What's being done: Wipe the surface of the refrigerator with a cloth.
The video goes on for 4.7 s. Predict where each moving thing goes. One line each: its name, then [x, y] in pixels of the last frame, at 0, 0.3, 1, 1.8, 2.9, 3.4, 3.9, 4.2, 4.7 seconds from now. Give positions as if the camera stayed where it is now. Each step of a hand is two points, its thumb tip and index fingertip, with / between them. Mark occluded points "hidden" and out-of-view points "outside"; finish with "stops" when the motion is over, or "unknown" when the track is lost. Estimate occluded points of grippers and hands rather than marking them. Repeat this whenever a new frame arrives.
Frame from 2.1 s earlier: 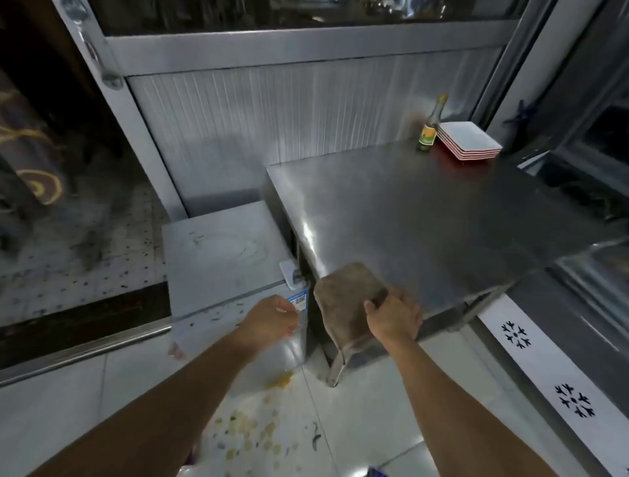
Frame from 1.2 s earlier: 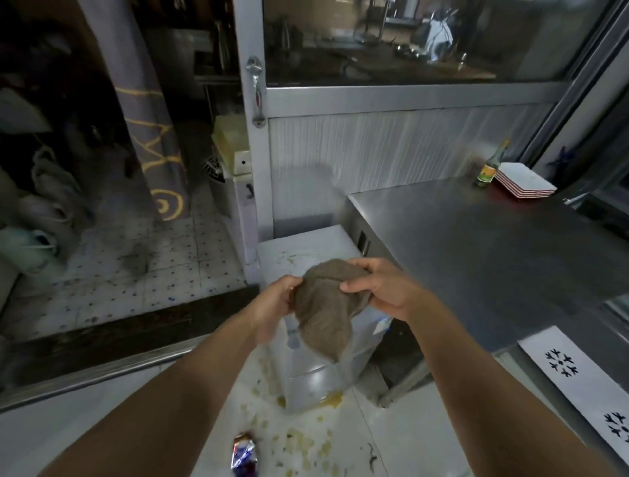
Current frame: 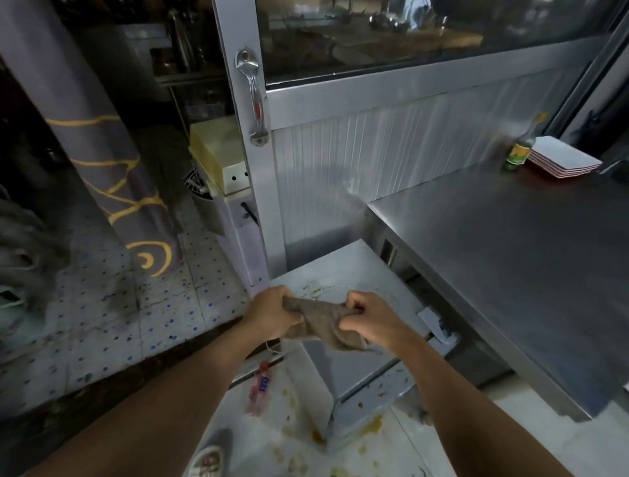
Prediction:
brown cloth: [324, 322] [295, 294] [292, 273] [294, 306] [300, 270] [317, 265] [344, 259] [379, 267] [403, 314]
left hand: [301, 312]/[295, 306] [268, 284]/[272, 275] [263, 289]/[271, 273] [259, 286]/[269, 271] [269, 279]/[271, 266] [293, 277]/[295, 256] [319, 270]/[321, 260] [325, 270]/[329, 249] [321, 270]/[329, 248]
right hand: [344, 327]/[354, 318] [314, 295]/[304, 283] [285, 286]/[293, 266] [285, 325]/[279, 311] [288, 277]/[288, 270] [304, 276]/[302, 267] [322, 268]/[325, 254] [355, 244]/[358, 233] [389, 279]/[402, 269]

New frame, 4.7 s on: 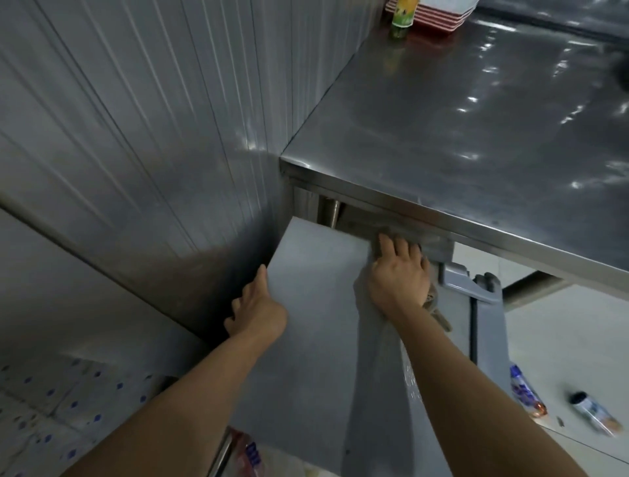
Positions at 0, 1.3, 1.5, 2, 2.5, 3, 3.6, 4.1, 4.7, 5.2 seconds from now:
brown cloth: [430, 297] [322, 371] [349, 332] [381, 416] [387, 422] [479, 345] [456, 350] [418, 282] [419, 250] [441, 255]
left hand: [273, 306]/[258, 262] [263, 365]/[264, 314] [252, 391]/[260, 335] [250, 397]/[259, 341] [312, 411]/[333, 358] [348, 390]/[368, 348] [349, 394]/[369, 348] [367, 346]/[384, 298] [367, 315]/[382, 268] [362, 315]/[381, 269]
right hand: [379, 257]/[382, 232] [303, 431]/[285, 376] [342, 370]/[327, 326] [370, 474]/[366, 409] outside/[372, 410] [459, 377]/[474, 333] [432, 389]/[438, 331] [400, 309]/[408, 269] [400, 262]/[417, 238] [420, 273]/[427, 242]

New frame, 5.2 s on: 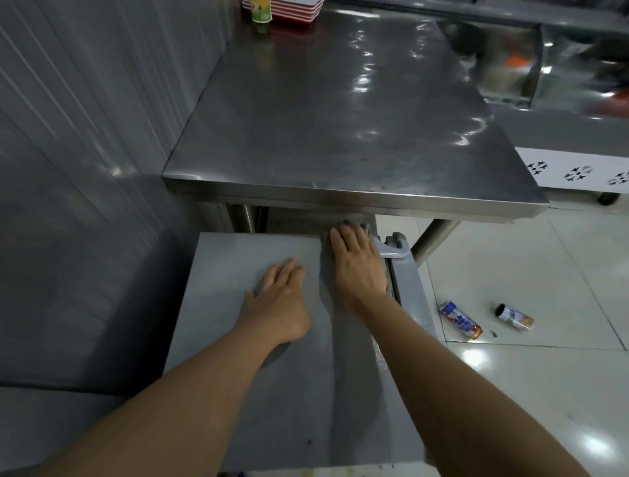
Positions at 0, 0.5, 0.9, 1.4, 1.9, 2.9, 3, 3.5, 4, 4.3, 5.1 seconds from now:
brown cloth: [349, 230] [392, 236] [411, 287] [398, 263] [428, 369] [298, 437] [293, 437] [336, 425] [193, 447] [132, 462] outside
left hand: [294, 309]/[301, 259] [293, 311]/[299, 262] [300, 309]/[298, 263] [338, 333]/[344, 281] [347, 403]/[353, 349] outside/[231, 404] outside/[230, 407] outside/[193, 422] outside/[139, 444] outside/[100, 451] outside/[119, 473]
right hand: [336, 252]/[335, 221] [402, 253]/[401, 233] [414, 316]/[421, 283] [403, 284]/[415, 251] [425, 390]/[444, 348] outside/[299, 417] outside/[302, 422] outside/[348, 414] outside/[204, 425] outside/[133, 447] outside

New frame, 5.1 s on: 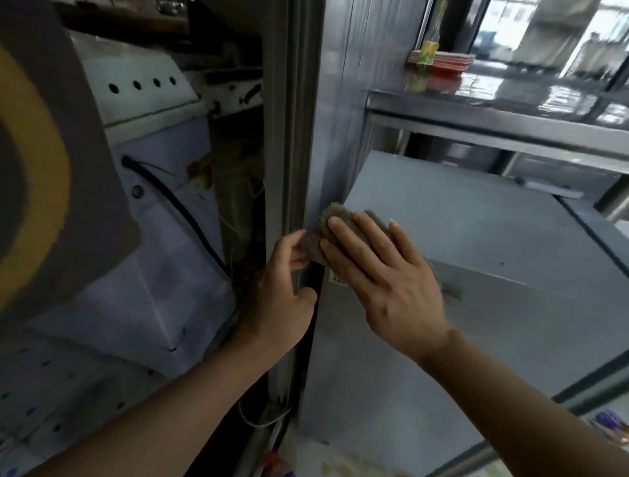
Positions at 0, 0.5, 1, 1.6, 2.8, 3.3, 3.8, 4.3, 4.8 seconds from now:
brown cloth: [332, 228] [350, 256] [363, 260] [445, 277] [542, 365] [575, 380] [547, 392] [538, 359] [459, 330]
left hand: [306, 287]/[312, 231] [309, 293]/[285, 239] [335, 307]/[324, 253] [364, 321]/[357, 260] [471, 317]/[500, 271] [473, 316]/[499, 269] [435, 354]/[481, 329] [377, 360]/[406, 330] [350, 361]/[371, 325]
right hand: [356, 266]/[330, 232] [352, 303]/[326, 264] [382, 296]/[362, 253] [447, 320]/[442, 275] [520, 385]/[556, 362] [568, 404]/[610, 381] [532, 410]/[566, 391] [515, 374]/[547, 355] [454, 348]/[465, 328]

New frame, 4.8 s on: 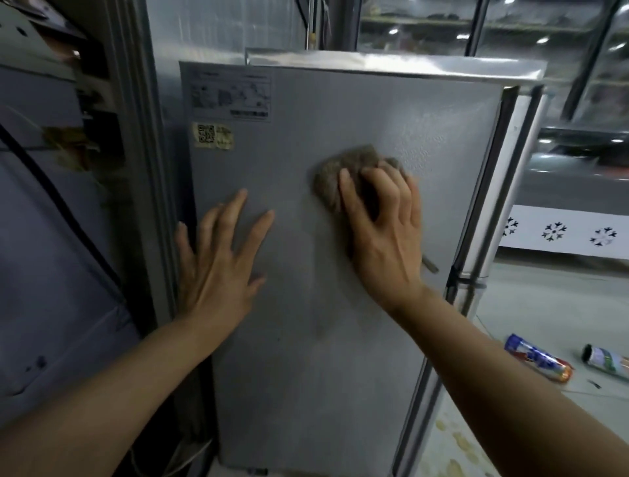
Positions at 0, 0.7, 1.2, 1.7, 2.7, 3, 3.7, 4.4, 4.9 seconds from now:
brown cloth: [349, 177] [239, 269] [193, 193] [212, 319] [333, 280] [341, 320] [422, 293] [401, 328] [337, 356]
left hand: [254, 288]/[263, 215] [227, 292]/[198, 222] [203, 308]/[178, 253] [179, 343]/[169, 293] [261, 338]/[204, 298] [275, 327]/[204, 299] [271, 320]/[195, 300] [256, 347]/[211, 320] [255, 364]/[212, 327]
right hand: [352, 208]/[352, 168] [266, 296]/[241, 269] [214, 227]/[195, 198] [229, 355]/[211, 337] [354, 312]/[333, 283] [375, 337]/[345, 312] [435, 316]/[429, 289] [416, 356]/[408, 329] [357, 379]/[338, 353]

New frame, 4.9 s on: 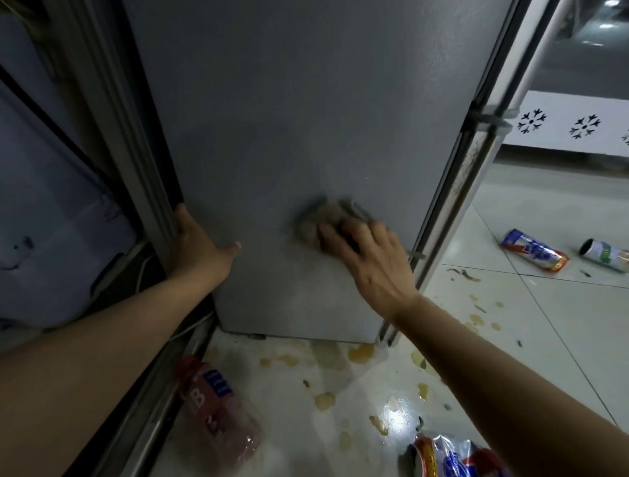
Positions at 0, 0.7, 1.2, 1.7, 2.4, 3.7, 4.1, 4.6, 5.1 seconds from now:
brown cloth: [326, 222] [258, 195] [203, 208] [165, 190] [215, 300] [300, 299] [342, 316] [368, 297] [351, 345]
left hand: [240, 234]/[189, 196] [216, 259]/[199, 221] [196, 272]/[198, 241] [177, 283]/[179, 249] [177, 303]/[180, 266] [235, 309]/[208, 263] [249, 299]/[208, 264] [244, 304]/[209, 264] [242, 320]/[211, 273]
right hand: [347, 246]/[327, 218] [287, 217]/[266, 192] [228, 225]/[214, 205] [192, 207]/[178, 187] [239, 323]/[210, 308] [321, 303]/[306, 299] [357, 326]/[346, 319] [392, 307]/[378, 297] [376, 351]/[361, 341]

